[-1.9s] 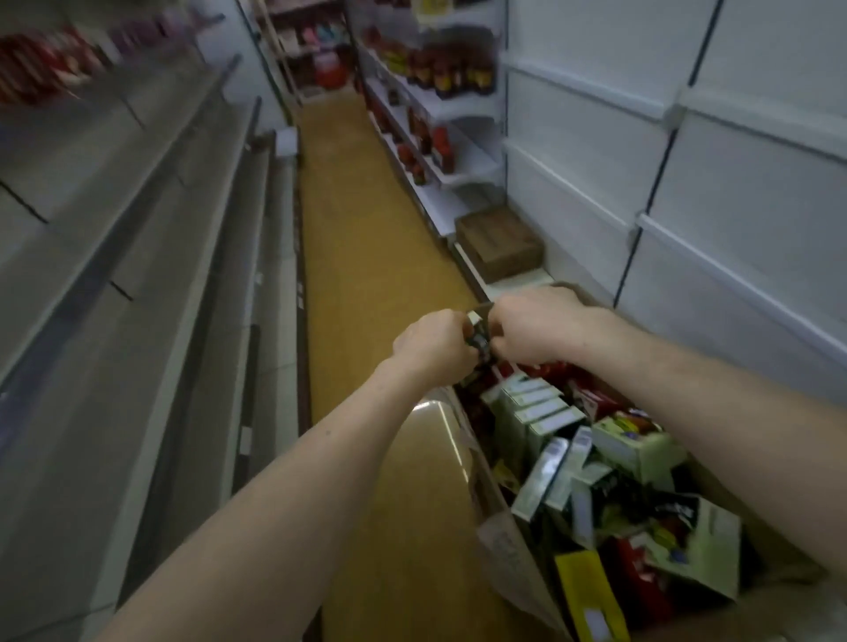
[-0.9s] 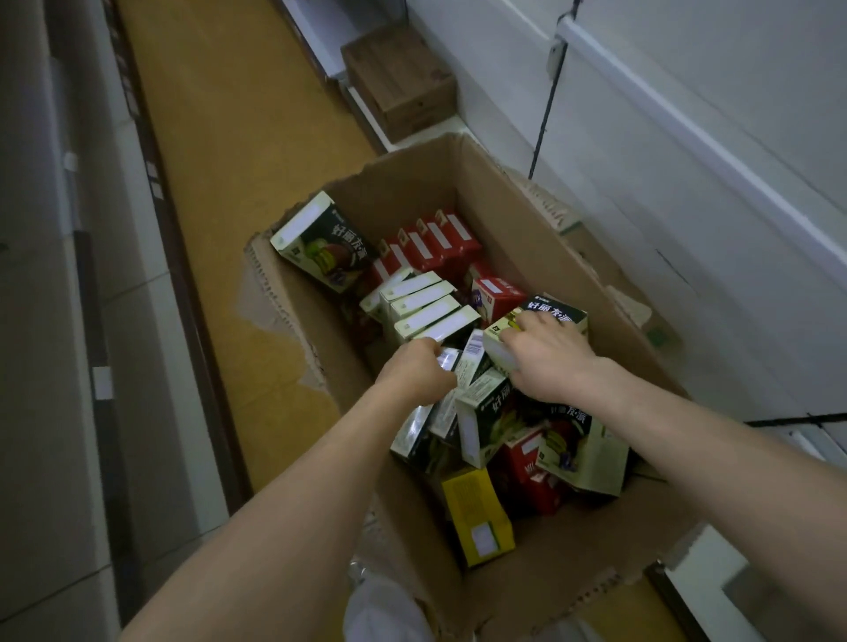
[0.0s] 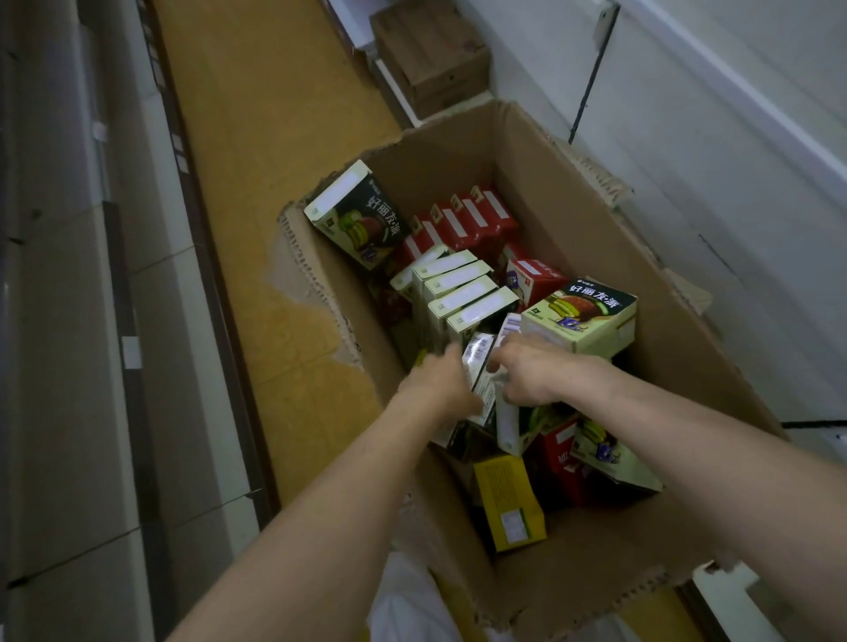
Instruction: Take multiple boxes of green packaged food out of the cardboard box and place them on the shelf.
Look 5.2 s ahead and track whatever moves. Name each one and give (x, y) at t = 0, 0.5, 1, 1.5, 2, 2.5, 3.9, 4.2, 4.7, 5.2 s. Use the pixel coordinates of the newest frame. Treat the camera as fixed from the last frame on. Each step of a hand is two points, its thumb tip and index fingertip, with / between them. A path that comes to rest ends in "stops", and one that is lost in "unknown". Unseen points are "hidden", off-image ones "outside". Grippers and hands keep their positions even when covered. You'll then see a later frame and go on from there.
green Orion pie box: (468, 377) (469, 366) (377, 305) (185, 256) outside hidden hidden hidden hidden hidden
green Orion pie box: (498, 364) (500, 367) (480, 310) (321, 148) outside hidden hidden hidden hidden hidden
left hand: (478, 406)/(460, 351) (471, 393)/(450, 380) (368, 261)/(357, 237) (163, 242)/(192, 188) unknown
right hand: (501, 386)/(482, 359) (527, 379)/(496, 367) (458, 261)/(449, 227) outside/(281, 38) unknown

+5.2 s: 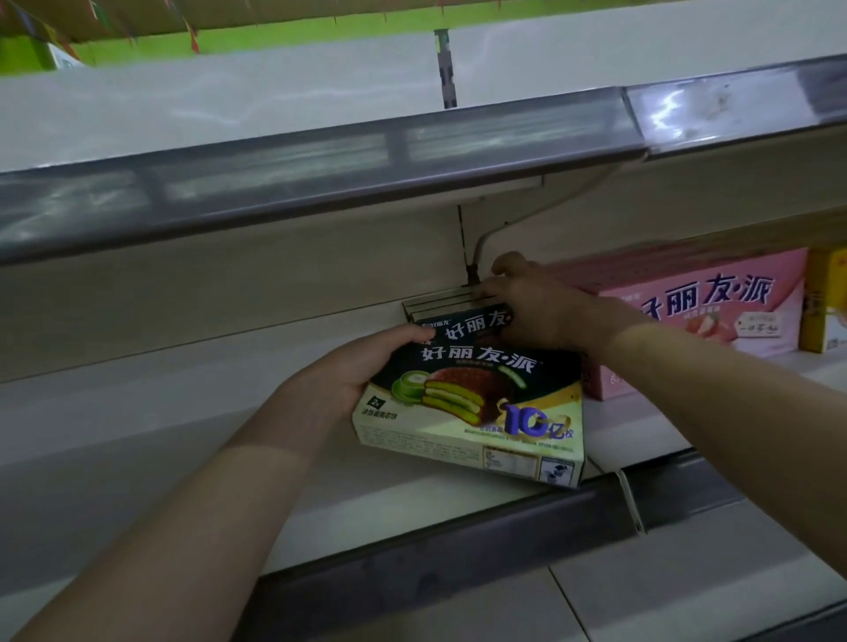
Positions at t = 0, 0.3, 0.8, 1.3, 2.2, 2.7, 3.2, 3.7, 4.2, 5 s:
green Orion pie box: (472, 408) (457, 380) (493, 363) (490, 362) (488, 365) (485, 362) (486, 363) (492, 360) (482, 374) hidden
green Orion pie box: (476, 331) (460, 317) (460, 317) (460, 317) (460, 317) (460, 317) (460, 317) (460, 317) (460, 317) hidden
left hand: (438, 334)/(443, 364) (420, 315)/(426, 339) (452, 384)/(436, 370) (463, 382)/(417, 303) (457, 365)/(429, 311) (451, 358)/(434, 314) (465, 366)/(418, 293) (461, 362)/(455, 294) (628, 412)/(624, 387) unknown
right hand: (494, 333)/(474, 293) (456, 327)/(461, 333) (517, 330)/(484, 308) (514, 342)/(484, 289) (507, 346)/(485, 293) (503, 345)/(482, 297) (497, 344)/(483, 293) (516, 374)/(479, 302) (674, 423)/(651, 400) unknown

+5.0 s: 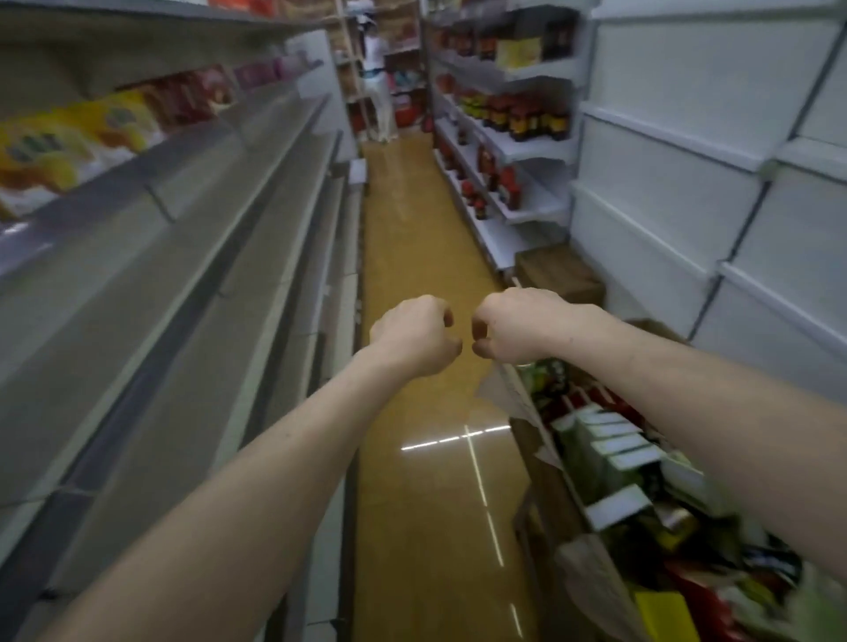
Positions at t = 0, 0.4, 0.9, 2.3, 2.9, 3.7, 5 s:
green Orion pie box: (622, 516) (622, 516) (639, 513) (608, 466) (587, 415) (443, 321) outside
green Orion pie box: (637, 466) (637, 466) (646, 464) (637, 449) (630, 430) (473, 273) outside
left hand: (462, 335)/(453, 315) (645, 398)/(632, 397) (642, 529)/(615, 493) (607, 438)/(590, 444) (581, 394)/(586, 397) (424, 301)/(437, 290) unknown
right hand: (469, 345)/(474, 335) (669, 391)/(663, 392) (679, 508)/(639, 469) (655, 475)/(633, 446) (618, 390)/(610, 394) (478, 296)/(478, 300) outside

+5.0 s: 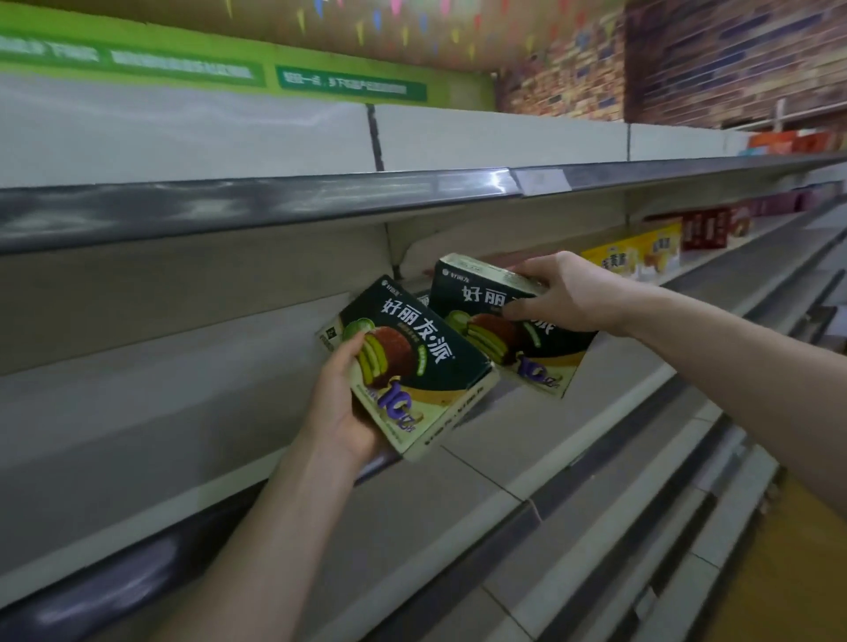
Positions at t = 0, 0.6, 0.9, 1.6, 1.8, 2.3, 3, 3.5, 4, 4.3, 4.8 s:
green Orion pie box: (408, 367) (386, 341) (394, 340) (395, 333) (396, 334) (425, 318) (466, 328) (464, 324) (461, 321) (464, 320) (463, 329)
green Orion pie box: (513, 326) (467, 323) (462, 325) (452, 318) (439, 318) (429, 299) stops
left hand: (380, 329)/(404, 340) (352, 312)/(369, 313) (359, 318)/(381, 317) (372, 310)/(379, 314) (372, 309)/(381, 312) (404, 308)/(404, 312) (447, 350)/(424, 338) (446, 347)/(392, 274) (440, 349)/(431, 279) (442, 342)/(437, 279) (543, 348)/(534, 332)
right hand: (498, 306)/(493, 278) (461, 312)/(438, 291) (473, 309)/(437, 288) (449, 314)/(423, 277) (436, 321)/(417, 282) (454, 319)/(443, 321) (486, 301)/(459, 282) (477, 323)/(454, 272) (473, 327)/(451, 272) (475, 325)/(449, 277) (573, 362)/(562, 353)

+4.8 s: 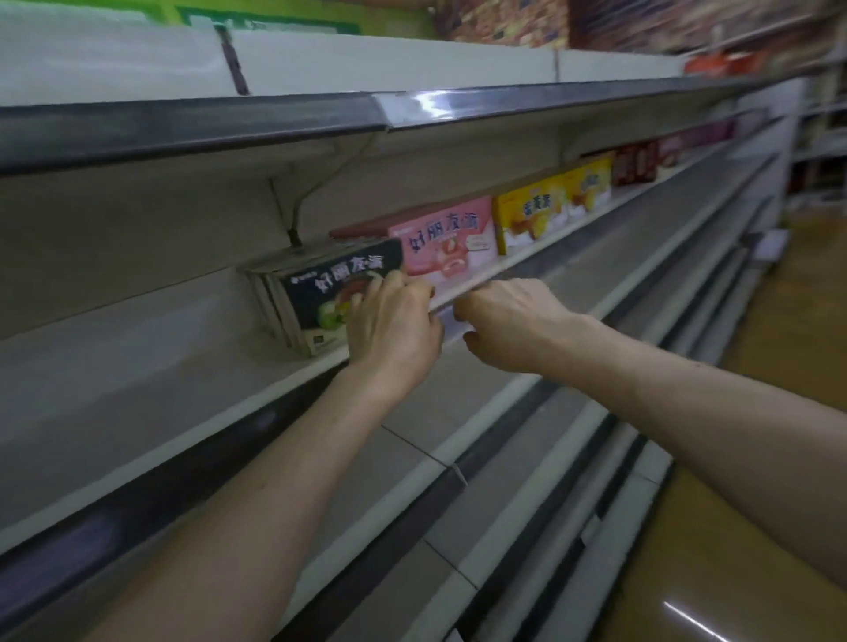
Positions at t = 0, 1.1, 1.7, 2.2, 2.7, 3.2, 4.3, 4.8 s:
green Orion pie box: hidden hidden outside outside outside outside outside (615, 365)
green Orion pie box: hidden outside outside outside outside outside outside (447, 385)
left hand: (434, 309)/(427, 291) outside outside outside outside outside outside (378, 368)/(376, 392)

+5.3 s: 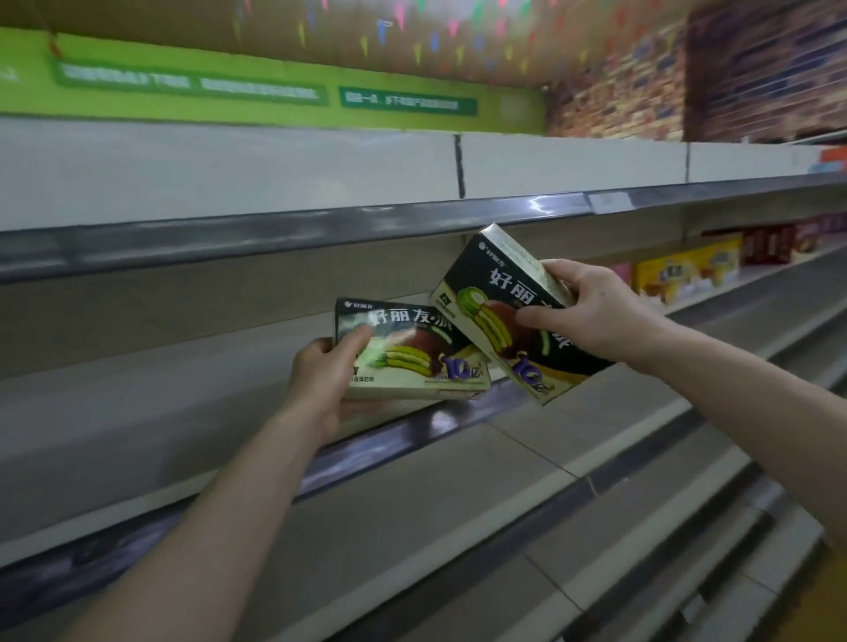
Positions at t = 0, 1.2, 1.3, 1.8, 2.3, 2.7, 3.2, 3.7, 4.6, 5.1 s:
green Orion pie box: (520, 314) (405, 301) (404, 306) (403, 322) (396, 327) (392, 302) stops
green Orion pie box: (410, 349) (336, 357) (336, 356) (327, 361) (332, 357) (355, 318) (402, 340) stops
left hand: (377, 322)/(373, 342) (320, 333)/(320, 352) (320, 333)/(319, 352) (307, 338)/(308, 355) (313, 333)/(314, 350) (329, 307)/(338, 319) (383, 331)/(375, 340) (400, 352)/(380, 337) (395, 344)/(367, 303) (404, 330)/(371, 289)
right hand: (515, 312)/(514, 270) (398, 302)/(386, 277) (398, 306)/(385, 283) (401, 318)/(386, 305) (390, 320)/(378, 300) (384, 293)/(384, 305) (426, 320)/(414, 295) (430, 315)/(416, 293) (412, 330)/(405, 299) (421, 329)/(405, 299)

